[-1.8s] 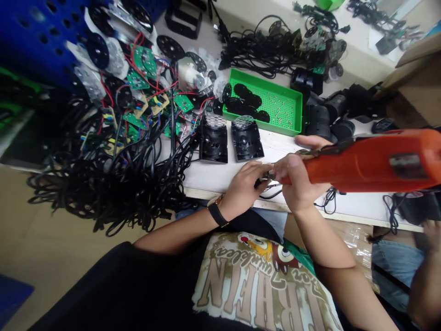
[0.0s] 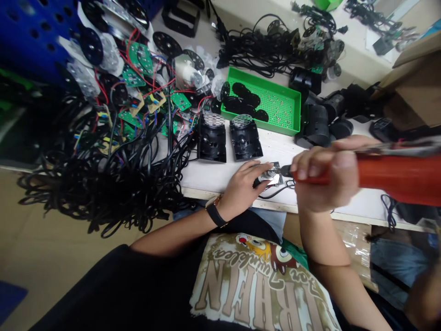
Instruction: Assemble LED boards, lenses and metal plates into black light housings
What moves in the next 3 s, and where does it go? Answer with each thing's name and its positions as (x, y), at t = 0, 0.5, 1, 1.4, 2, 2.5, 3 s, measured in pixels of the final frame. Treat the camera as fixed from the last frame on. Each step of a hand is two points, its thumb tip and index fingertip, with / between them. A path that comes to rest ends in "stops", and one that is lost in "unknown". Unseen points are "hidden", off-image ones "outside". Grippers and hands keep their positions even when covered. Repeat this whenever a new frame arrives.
orange electric screwdriver: (382, 173) (358, 165) (357, 160) (356, 156) (388, 136) (404, 144) (421, 153)
left hand: (268, 180)/(273, 166) (268, 179)/(273, 167) (266, 179)/(270, 166) (266, 179)/(270, 164) (269, 179)/(275, 166) (272, 176)/(279, 172) (265, 184)/(281, 170)
right hand: (345, 155)/(345, 155) (294, 154)/(300, 151) unknown

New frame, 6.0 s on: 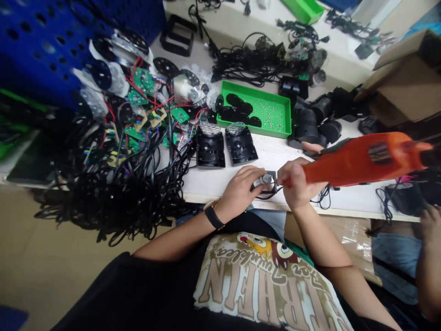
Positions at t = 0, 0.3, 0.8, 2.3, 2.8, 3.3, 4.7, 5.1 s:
orange electric screwdriver: (351, 162) (376, 167) hidden (324, 166) (342, 163) (315, 150) (343, 104) (336, 87)
LED module with white lens and motor: (262, 180) (262, 181) (262, 180) (257, 183) (259, 181) (258, 182) (251, 182) (248, 179)
left hand: (266, 183)/(268, 172) (265, 183)/(269, 172) (266, 183)/(269, 173) (263, 183)/(266, 178) (263, 183)/(268, 175) (263, 183)/(264, 179) (245, 179)/(253, 166) (242, 177)/(251, 167)
right hand: (292, 162)/(291, 162) (309, 163)/(306, 160) unknown

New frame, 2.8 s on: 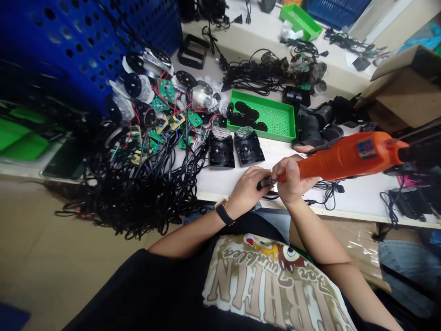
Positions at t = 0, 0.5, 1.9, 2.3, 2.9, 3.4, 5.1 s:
orange electric screwdriver: (341, 160) (317, 150) (340, 111) (332, 97) (317, 70) (317, 70) (379, 136)
LED module with white lens and motor: (265, 182) (264, 184) (257, 183) (255, 180) (263, 180) (266, 181) (273, 183)
left hand: (269, 185)/(274, 177) (269, 185)/(270, 180) (252, 180)/(260, 168) (249, 178)/(259, 168) (261, 185)/(264, 166) (261, 188)/(263, 172) (276, 186)/(281, 175)
right hand: (288, 162)/(288, 159) (271, 158)/(279, 151) (303, 141)/(312, 119) unknown

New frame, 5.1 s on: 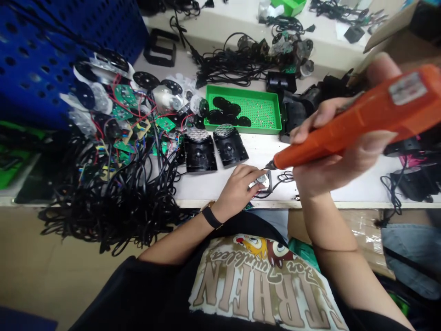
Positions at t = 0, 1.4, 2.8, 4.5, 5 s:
orange electric screwdriver: (358, 122) (337, 153) (351, 152) hidden (317, 132)
right hand: (360, 132)/(380, 55) (281, 163)/(282, 157) (287, 162)/(291, 150) unknown

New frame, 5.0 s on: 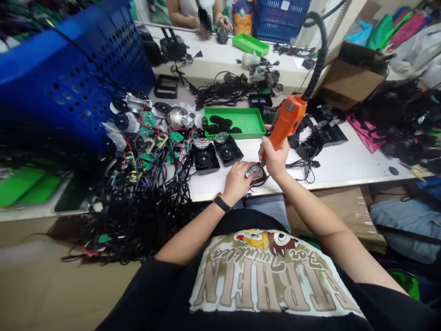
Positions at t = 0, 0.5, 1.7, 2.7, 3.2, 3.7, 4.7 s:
orange electric screwdriver: (284, 124) (285, 129) (270, 118) (239, 75) (239, 75) (257, 89) (295, 118)
LED module with white lens and motor: (253, 171) (253, 172) (245, 169) (237, 171) (243, 171) (255, 168) (249, 169)
left hand: (256, 172)/(257, 166) (255, 172)/(257, 166) (245, 164)/(245, 160) (235, 178)/(232, 160) (241, 170)/(237, 164) (259, 169)/(257, 163) (250, 172)/(249, 164)
right hand: (262, 137)/(263, 130) (265, 139)/(264, 133) (257, 137)/(258, 125) (242, 175)/(241, 157) (261, 159)/(277, 132) unknown

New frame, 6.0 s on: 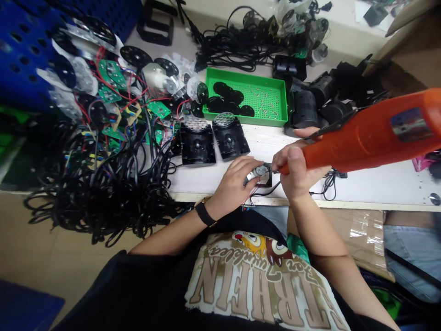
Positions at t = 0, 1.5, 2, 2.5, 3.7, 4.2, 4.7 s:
orange electric screwdriver: (365, 138) (372, 147) (353, 143) (338, 140) (331, 143) (329, 137) hidden
left hand: (260, 178)/(266, 164) (260, 177)/(264, 165) (262, 177)/(264, 166) (260, 176)/(264, 165) (259, 177)/(259, 159) stops
right hand: (290, 149)/(297, 122) (292, 153)/(297, 141) unknown

